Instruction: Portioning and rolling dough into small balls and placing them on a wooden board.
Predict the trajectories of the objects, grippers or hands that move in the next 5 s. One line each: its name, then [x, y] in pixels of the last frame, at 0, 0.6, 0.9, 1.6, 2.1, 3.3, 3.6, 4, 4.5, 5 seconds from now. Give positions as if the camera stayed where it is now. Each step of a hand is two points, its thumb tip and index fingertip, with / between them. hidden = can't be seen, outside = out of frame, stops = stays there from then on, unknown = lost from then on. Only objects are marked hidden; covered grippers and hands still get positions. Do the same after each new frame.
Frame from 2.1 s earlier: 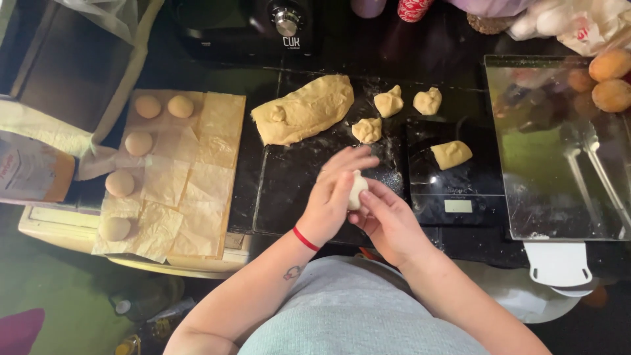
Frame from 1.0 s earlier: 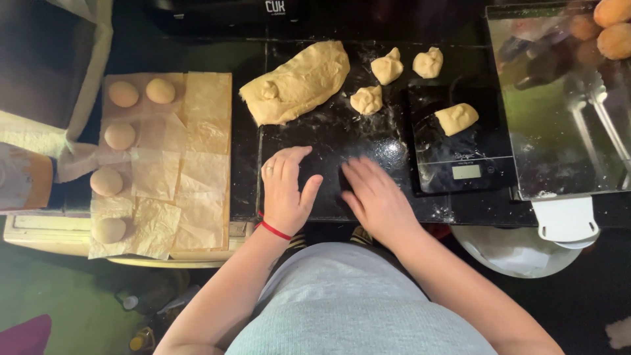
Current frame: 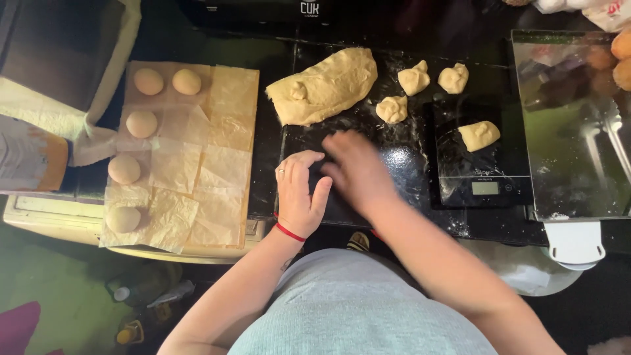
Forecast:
small dough ball: hidden hidden hidden [370, 176] [322, 153] [233, 84] stops
small dough piece: [391, 109] [391, 109] [391, 109] [391, 109] [391, 109] [384, 109] [381, 150] [387, 147] [393, 143] [388, 153]
left hand: [328, 179]/[322, 158] [324, 178]/[320, 158] [325, 178]/[321, 158] [356, 181]/[357, 155] [327, 162]/[327, 138] [274, 108]/[259, 74] [362, 152]/[356, 115] [390, 143]/[386, 138] [408, 148]/[406, 151] [391, 143]/[395, 139]
right hand: [326, 164]/[326, 141] [354, 160]/[352, 138] [329, 179]/[326, 154] [409, 168]/[415, 149] [405, 170]/[410, 154] [384, 124]/[382, 111] [394, 144]/[390, 129] [395, 158]/[402, 135] [400, 169]/[405, 150] [394, 176]/[400, 155]

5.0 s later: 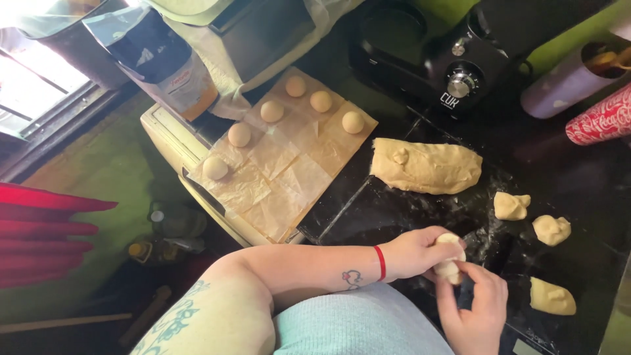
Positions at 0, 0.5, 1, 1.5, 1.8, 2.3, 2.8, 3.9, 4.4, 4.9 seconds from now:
small dough piece: [450, 254] [454, 270] [458, 253] [447, 254] [446, 265] [462, 253] [449, 252] [433, 256] [432, 265] [422, 290]
left hand: [459, 248]/[464, 248] [462, 244]/[461, 250] [468, 270]/[471, 249] [462, 262]/[468, 252] [448, 242]/[463, 239] [470, 272]/[468, 243] [463, 258]/[469, 256] [445, 226]/[447, 254] [436, 244]/[466, 258] [442, 277]/[459, 286]
right hand: [442, 278]/[460, 264] [454, 274]/[465, 262] [465, 270]/[471, 261] [453, 269]/[464, 260] [442, 275]/[456, 257] [465, 271]/[473, 261] [446, 267]/[461, 254] [447, 273]/[470, 262] [434, 274]/[426, 250] [441, 280]/[406, 278]

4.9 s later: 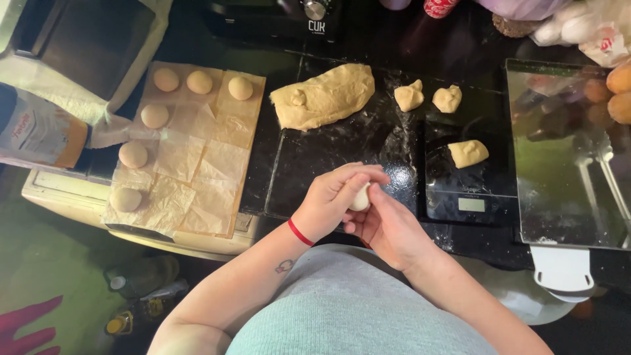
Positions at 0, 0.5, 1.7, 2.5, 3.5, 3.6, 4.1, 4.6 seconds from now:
small dough piece: [361, 197] hidden [353, 162] hidden [351, 178] [358, 185] [355, 179] [344, 190]
left hand: [368, 176]/[386, 177] [311, 164]/[322, 165] [303, 159]/[304, 147] [295, 156]/[297, 145] [309, 156]/[311, 144] [312, 157]/[311, 146] [287, 193]/[285, 178] [245, 210]/[244, 194]
right hand: [375, 182]/[349, 197] [341, 188]/[344, 165] [341, 166]/[342, 140] [309, 183]/[314, 157] [337, 184]/[336, 159] [354, 189]/[351, 175] [349, 192]/[352, 167] [342, 212]/[339, 177]

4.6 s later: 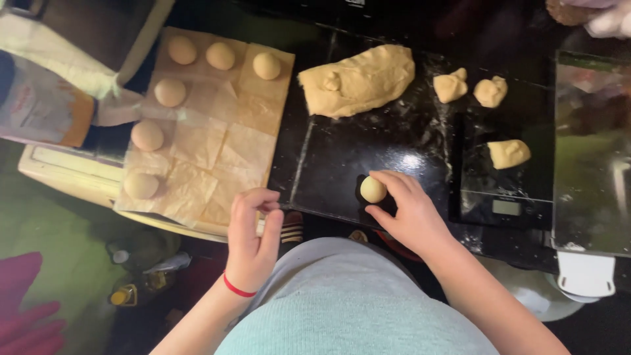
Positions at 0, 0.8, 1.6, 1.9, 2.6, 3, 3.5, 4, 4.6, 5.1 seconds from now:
small dough piece: [373, 188] [258, 111] stops
small dough piece: [509, 154] [509, 154] [499, 149] [495, 157] [439, 126] [419, 189] [421, 182] [422, 171] [403, 174] [407, 174]
left hand: [276, 211]/[276, 194] [181, 224]/[184, 212] [287, 207]/[293, 192] [369, 205]/[376, 192] [418, 207]/[421, 193] [388, 202]/[392, 194] [418, 177]/[416, 162] [409, 164]/[398, 156] [406, 174]/[415, 165] [402, 164]/[412, 150]
right hand: [370, 211]/[370, 176] [254, 121]/[246, 100] [492, 159]/[509, 140] [495, 165]/[495, 152] [439, 133]/[433, 120] [416, 202]/[418, 196] [446, 171]/[433, 164] [424, 186]/[435, 161] [391, 210]/[412, 174] [405, 194]/[422, 162]

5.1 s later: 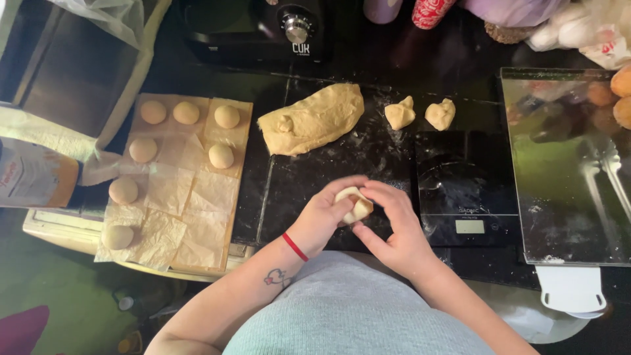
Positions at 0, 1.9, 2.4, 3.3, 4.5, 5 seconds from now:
small dough piece: [353, 204] [390, 196] stops
blue and white flour bag: [34, 175] [50, 220] [462, 206] [493, 188] [522, 167] [317, 185]
left hand: [354, 194]/[363, 179] [23, 213]/outside [300, 180]/[376, 132] [186, 239]/[261, 210] [324, 261]/[323, 216] [333, 270]/[313, 204]
right hand: [355, 224]/[364, 192] [327, 258]/[325, 217] [507, 252]/[503, 222] [555, 223]/[590, 193] [574, 212]/[525, 183] [370, 206]/[322, 183]

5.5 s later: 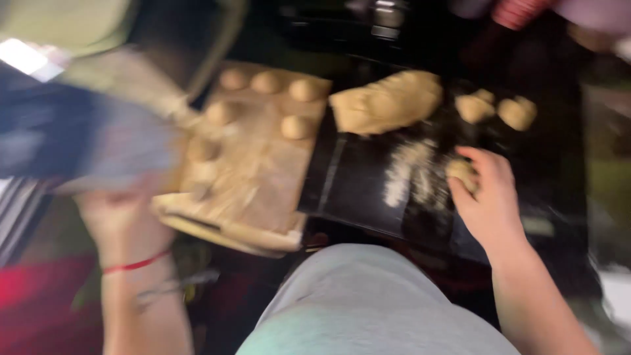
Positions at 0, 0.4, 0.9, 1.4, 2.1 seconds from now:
small dough piece: [462, 176] [460, 171] [472, 156] [436, 198] [452, 169]
blue and white flour bag: [84, 138] [120, 138] [133, 132] [188, 128] [188, 128]
left hand: [160, 171]/[117, 140] [111, 151]/[103, 159] [132, 150]/[102, 145] [150, 173]/[142, 163] [459, 164]/[451, 154]
right hand: [451, 182]/[457, 153] [455, 187]/[465, 158] [481, 160]/[479, 149] [432, 212]/[430, 201] [482, 167]/[470, 159]

